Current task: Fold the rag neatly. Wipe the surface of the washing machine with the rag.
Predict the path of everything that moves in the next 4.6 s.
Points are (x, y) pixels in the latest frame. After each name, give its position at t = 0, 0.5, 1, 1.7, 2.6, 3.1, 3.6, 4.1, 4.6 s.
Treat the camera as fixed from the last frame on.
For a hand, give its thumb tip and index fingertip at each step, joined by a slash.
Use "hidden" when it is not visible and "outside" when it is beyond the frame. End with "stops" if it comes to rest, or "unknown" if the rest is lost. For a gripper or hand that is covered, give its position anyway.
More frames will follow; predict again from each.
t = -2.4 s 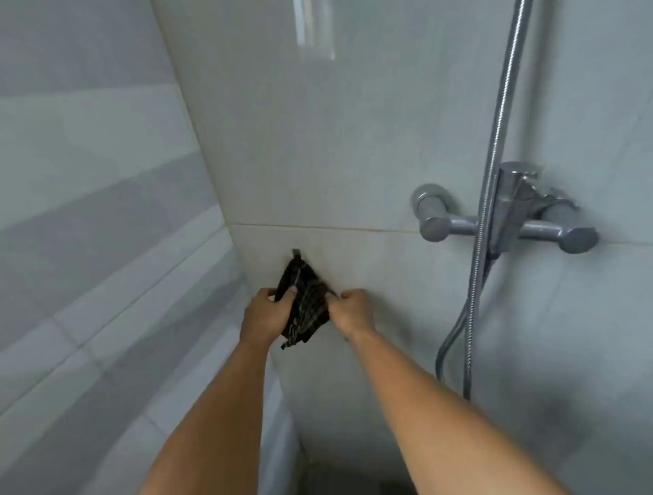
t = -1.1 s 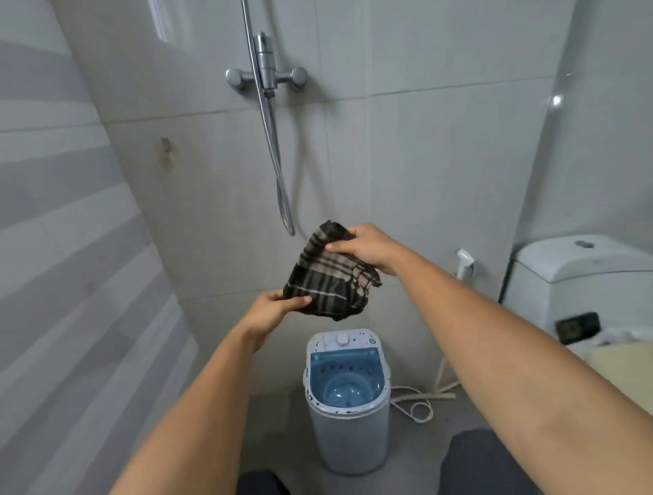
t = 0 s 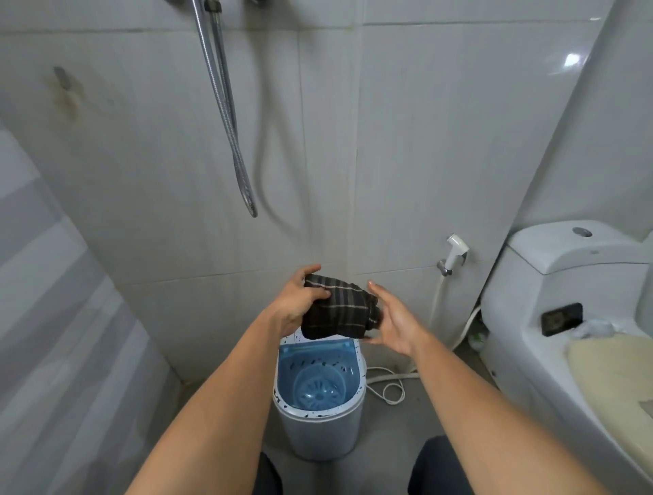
dark plaid rag: (339, 308) (335, 332) (339, 326) (326, 318) (339, 312) (347, 333) (319, 400) (284, 318) (279, 323)
left hand: (328, 298)/(322, 268) (320, 313)/(336, 285) (320, 316)/(330, 278) (317, 283)/(314, 282) (323, 312)/(317, 291) (329, 309)/(328, 305) (273, 384)/(275, 392) (271, 375)/(277, 376) (270, 381)/(275, 374)
right hand: (362, 286)/(353, 295) (357, 304)/(363, 303) (361, 311)/(367, 280) (345, 315)/(342, 300) (345, 325)/(342, 316) (346, 346)/(339, 344) (310, 408)/(314, 409) (283, 325)/(289, 316) (285, 329)/(284, 319)

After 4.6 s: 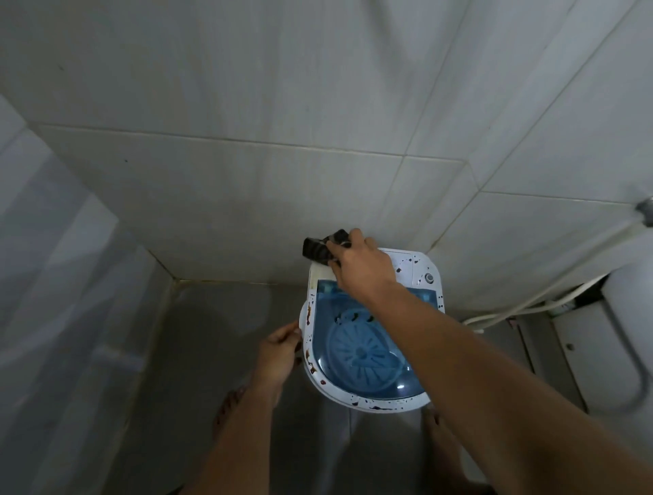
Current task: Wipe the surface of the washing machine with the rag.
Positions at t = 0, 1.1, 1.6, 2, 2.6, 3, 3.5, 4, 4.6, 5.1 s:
dark plaid rag: (324, 247) (343, 248) (345, 253) (341, 265) (336, 272) (332, 241) (399, 248) (406, 243) (415, 244) (418, 254)
right hand: (333, 260)/(332, 241) (345, 262)/(354, 256) (348, 269)/(354, 256) (351, 274)/(354, 263) (348, 287)/(347, 270) (346, 264)/(345, 246) (410, 272)/(404, 246) (414, 263)/(415, 234) (423, 258)/(422, 238) (428, 266)/(424, 247)

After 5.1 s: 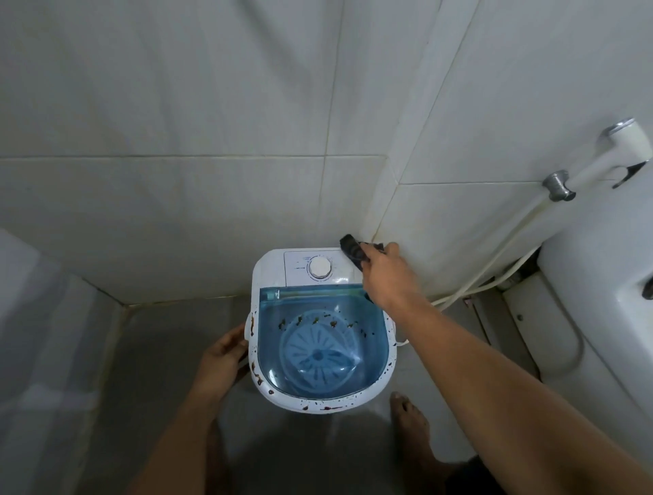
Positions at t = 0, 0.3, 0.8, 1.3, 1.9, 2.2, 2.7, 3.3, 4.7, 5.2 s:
dark plaid rag: (357, 251) (269, 252) (257, 285) (255, 283) (363, 247) (405, 301) (382, 287) (384, 292) (350, 388) (350, 400)
right hand: (367, 261)/(362, 243) (290, 265)/(286, 252) (279, 298)/(263, 277) (268, 282)/(254, 264) (374, 256)/(368, 241) (412, 301)/(411, 293) (387, 297)/(383, 274) (379, 294)/(379, 282) (339, 414)/(350, 380) (368, 425)/(355, 389)

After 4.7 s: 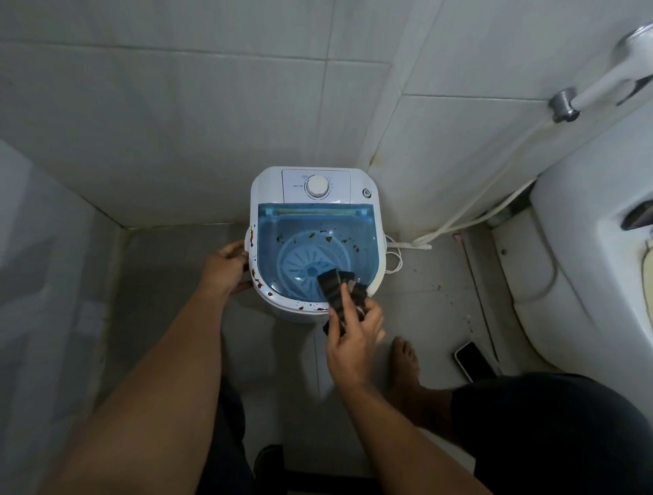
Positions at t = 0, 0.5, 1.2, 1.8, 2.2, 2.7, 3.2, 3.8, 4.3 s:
dark plaid rag: (342, 293) (341, 302) (248, 248) (241, 286) (249, 173) (242, 291) (246, 200) (268, 143) (248, 157)
left hand: (247, 253)/(253, 243) (247, 253)/(250, 244) (202, 231)/(249, 253) (181, 226)/(250, 255) (176, 224)/(248, 253) (181, 223)/(250, 253) (186, 221)/(247, 251) (189, 221)/(247, 250) (184, 224)/(242, 250)
right hand: (331, 313)/(342, 286) (356, 323)/(346, 294) (269, 258)/(257, 238) (269, 297)/(251, 281) (263, 184)/(257, 166) (264, 301)/(249, 285) (265, 218)/(258, 195) (275, 154)/(278, 142) (260, 166)/(260, 153)

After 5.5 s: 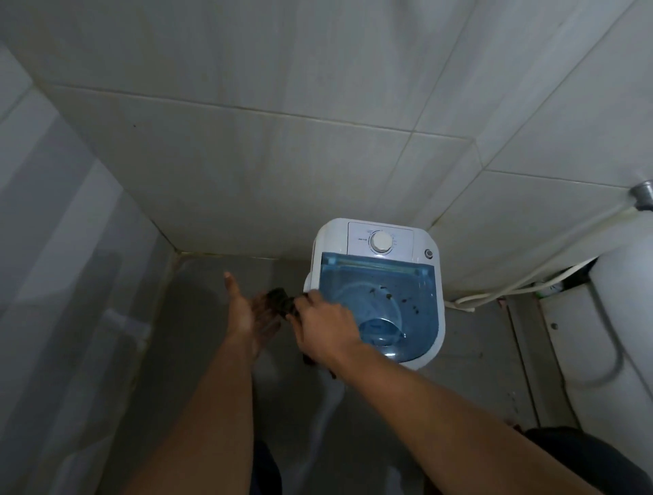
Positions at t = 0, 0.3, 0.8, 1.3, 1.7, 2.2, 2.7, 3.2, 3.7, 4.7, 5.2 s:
dark plaid rag: (285, 306) (313, 286) (350, 326) (379, 273) (365, 284) (393, 292) (430, 290) (325, 311) (382, 344) (336, 334) (325, 220)
left hand: (227, 274)/(275, 291) (222, 273)/(270, 292) (240, 269)/(275, 294) (283, 271)/(308, 298) (289, 269)/(311, 298) (292, 269)/(316, 297) (291, 271)/(315, 297) (291, 268)/(318, 298) (292, 271)/(314, 298) (279, 265)/(311, 298) (273, 266)/(305, 295)
right hand: (290, 316)/(300, 307) (317, 278)/(321, 271) (355, 314)/(348, 292) (373, 289)/(387, 275) (369, 288)/(369, 273) (389, 315)/(401, 297) (433, 301)/(438, 285) (332, 316)/(331, 289) (381, 372)/(385, 347) (344, 352)/(338, 332) (336, 233)/(335, 217)

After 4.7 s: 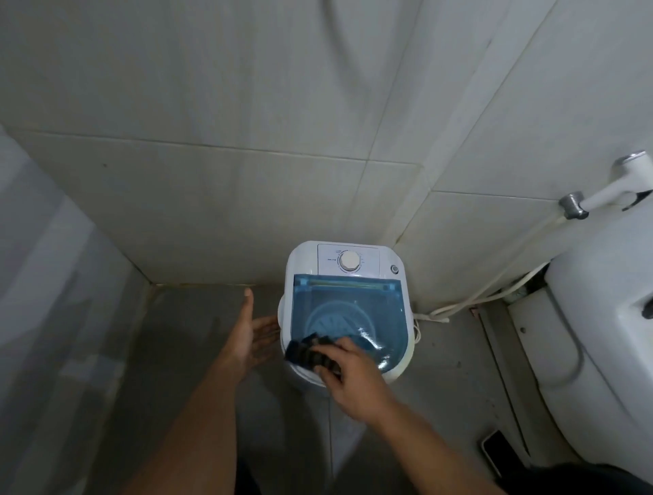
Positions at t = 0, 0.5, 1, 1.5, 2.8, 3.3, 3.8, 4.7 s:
dark plaid rag: (310, 352) (295, 243) (290, 360) (284, 311) (347, 395) (345, 404) (385, 369) (326, 356)
left hand: (252, 289)/(286, 319) (246, 290)/(280, 316) (189, 301)/(229, 311) (201, 292)/(243, 304) (264, 296)/(287, 326) (265, 297)/(285, 327) (265, 297)/(285, 327) (260, 297)/(284, 328)
right hand: (319, 369)/(312, 350) (307, 255)/(305, 240) (289, 340)/(278, 334) (299, 331)/(289, 316) (358, 418)/(352, 384) (356, 398)/(340, 370) (385, 400)/(384, 366) (336, 371)/(332, 344)

